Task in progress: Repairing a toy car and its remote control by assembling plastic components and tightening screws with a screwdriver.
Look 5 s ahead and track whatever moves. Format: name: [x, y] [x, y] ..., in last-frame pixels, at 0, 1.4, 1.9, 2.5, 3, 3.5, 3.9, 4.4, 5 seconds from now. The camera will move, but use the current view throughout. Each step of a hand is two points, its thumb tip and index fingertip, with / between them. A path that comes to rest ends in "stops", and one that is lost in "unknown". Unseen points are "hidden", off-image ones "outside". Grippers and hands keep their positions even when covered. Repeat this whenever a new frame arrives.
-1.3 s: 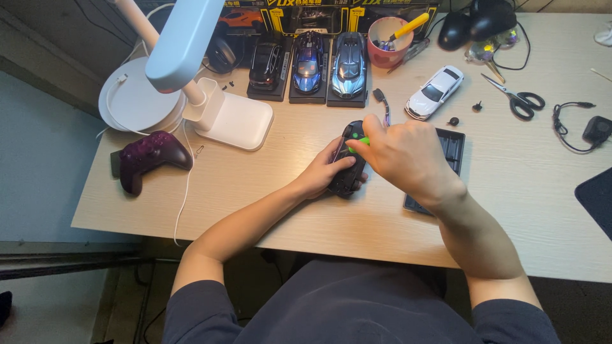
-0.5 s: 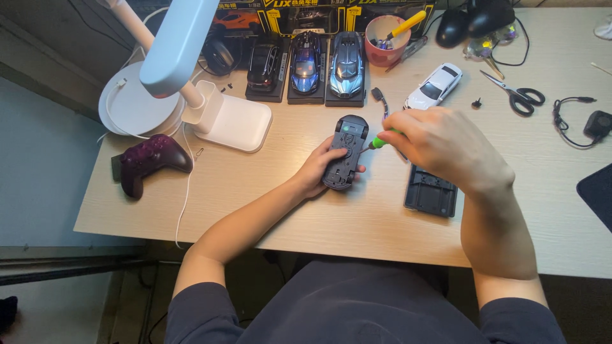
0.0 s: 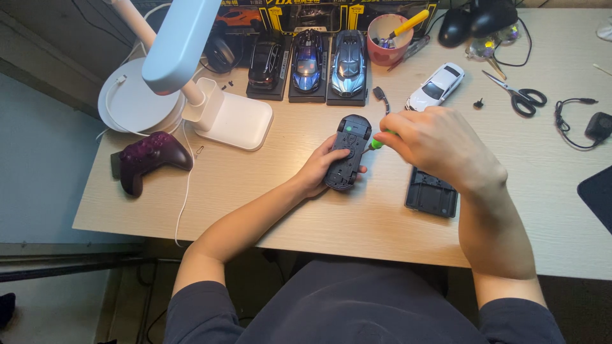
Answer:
right hand: [378, 137]/[395, 135] [375, 148]/[383, 136] [379, 138]/[402, 133] [388, 142]/[405, 133] [384, 138]/[405, 132] [381, 139]/[411, 136] [379, 143]/[410, 142] [377, 142]/[411, 142] [390, 136]/[413, 127]

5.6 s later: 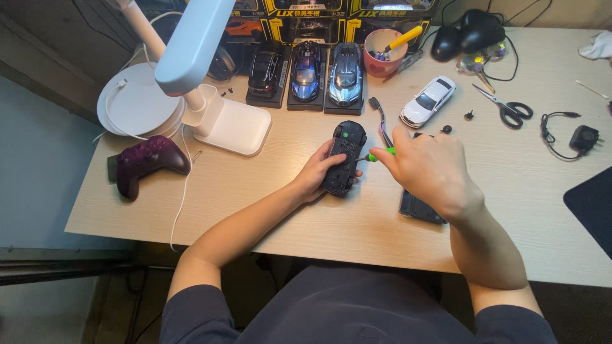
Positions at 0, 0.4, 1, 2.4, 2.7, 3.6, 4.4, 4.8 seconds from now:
green-handled screwdriver: [378, 155] [380, 154] [380, 162] [526, 138] [502, 163] [468, 172] stops
black rectangular plastic tray: [419, 205] [419, 205] [419, 205] [419, 205] [419, 205] [430, 172] stops
right hand: [375, 153]/[403, 151] [379, 159]/[397, 146] [384, 171]/[391, 155] [537, 147]/[541, 137] [503, 175]/[511, 165] [413, 216]/[411, 207] [416, 213]/[414, 207] [416, 215]/[428, 195]

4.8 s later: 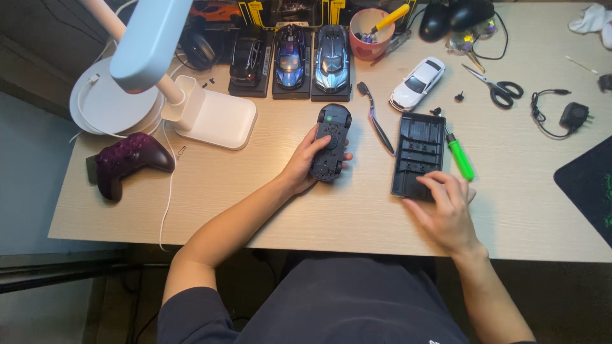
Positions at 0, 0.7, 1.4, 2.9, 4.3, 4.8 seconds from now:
dark toy car with black underside: [330, 142] [330, 145] [331, 145] [331, 145] [326, 143] [319, 123]
black rectangular plastic tray: [419, 156] [421, 156] [425, 161] [425, 164] [432, 163] [417, 164]
left hand: [330, 138]/[332, 124] [329, 139]/[331, 123] [330, 139]/[333, 124] [331, 139]/[333, 122] [318, 131]/[330, 124] [301, 117]/[316, 105]
right hand: [407, 202]/[419, 181] [416, 201]/[416, 197] [422, 211]/[423, 204] [423, 210]/[425, 205] [423, 197]/[425, 197] [377, 182]/[375, 179]

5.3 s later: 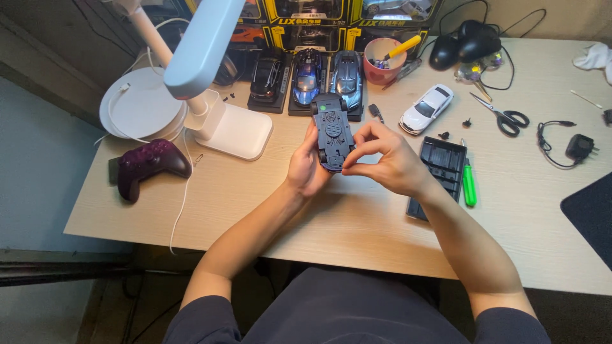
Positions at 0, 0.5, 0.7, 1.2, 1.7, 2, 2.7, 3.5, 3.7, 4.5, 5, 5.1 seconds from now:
green-handled screwdriver: [469, 180] [469, 180] [469, 180] [469, 180] [469, 180] [469, 180] [469, 180] [500, 146] [542, 95] [354, 145] [343, 148] [345, 149]
left hand: [315, 127]/[321, 109] [315, 131]/[316, 110] [315, 132]/[316, 112] [313, 134]/[312, 113] [314, 135]/[313, 113] [310, 130]/[323, 114] [307, 128]/[338, 125] [308, 129]/[338, 123] [308, 128]/[338, 124] [316, 132]/[342, 130] [315, 132]/[341, 130] [318, 133]/[333, 123]
right hand: [341, 169]/[344, 163] [334, 178]/[338, 170] [335, 179]/[340, 170] [336, 180]/[342, 172] [336, 182]/[342, 169] [395, 174]/[393, 157] [468, 174]/[478, 181] [506, 159]/[514, 166] [557, 105]/[561, 97] [374, 145]/[370, 132] [360, 151]/[356, 137] [358, 154]/[356, 139]

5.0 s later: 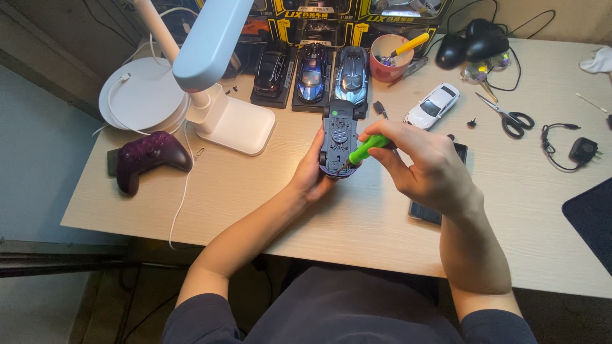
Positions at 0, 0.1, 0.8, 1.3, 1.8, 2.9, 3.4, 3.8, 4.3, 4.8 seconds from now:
green-handled screwdriver: [366, 148] [368, 150] [379, 161] [381, 163] [383, 165] [386, 169] [388, 168] [385, 172] [379, 168] [384, 170]
left hand: [322, 128]/[349, 127] [325, 130]/[340, 120] [327, 135]/[327, 119] [327, 134]/[327, 119] [332, 135]/[330, 118] [326, 132]/[326, 120] [326, 132]/[326, 120] [325, 133]/[325, 120] [325, 133]/[325, 121] [327, 134]/[333, 127]
right hand: [372, 150]/[368, 135] [370, 153]/[368, 138] [368, 161]/[388, 153] [358, 160]/[386, 152] [365, 160]/[386, 156] [373, 164]/[392, 155] [369, 169]/[387, 156] [372, 164]/[391, 159] [365, 169]/[378, 152] [376, 166]/[391, 156]

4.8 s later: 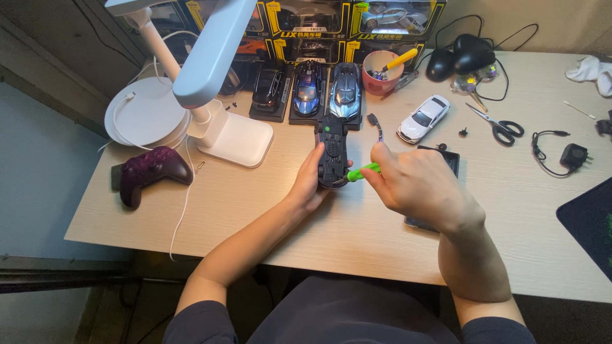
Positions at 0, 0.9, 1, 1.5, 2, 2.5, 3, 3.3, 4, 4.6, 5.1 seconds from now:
dark toy car with black underside: [332, 151] [320, 144] [317, 140] [310, 138] [309, 137] [307, 137] [309, 137] [315, 139] [333, 147] [324, 149] [324, 149]
green-handled screwdriver: [361, 173] [359, 183] [358, 180] [355, 180] [353, 181] [350, 183] [352, 180] [363, 184] [365, 185] [362, 186] [378, 183]
left hand: [323, 145]/[328, 138] [331, 169]/[325, 144] [329, 167]/[324, 143] [325, 161]/[318, 136] [321, 160]/[317, 133] [322, 162]/[314, 132] [323, 161]/[315, 134] [330, 154]/[322, 136] [345, 168]/[333, 140] [300, 147]/[339, 147] [301, 139]/[337, 142]
right hand: [368, 174]/[382, 164] [365, 189]/[379, 186] [365, 194]/[371, 182] [360, 191]/[360, 170] [351, 188]/[366, 184] [349, 189]/[363, 188] [352, 183]/[357, 181] [368, 190]/[371, 184] [368, 193]/[376, 193] [364, 192]/[366, 188] [380, 190]/[378, 183]

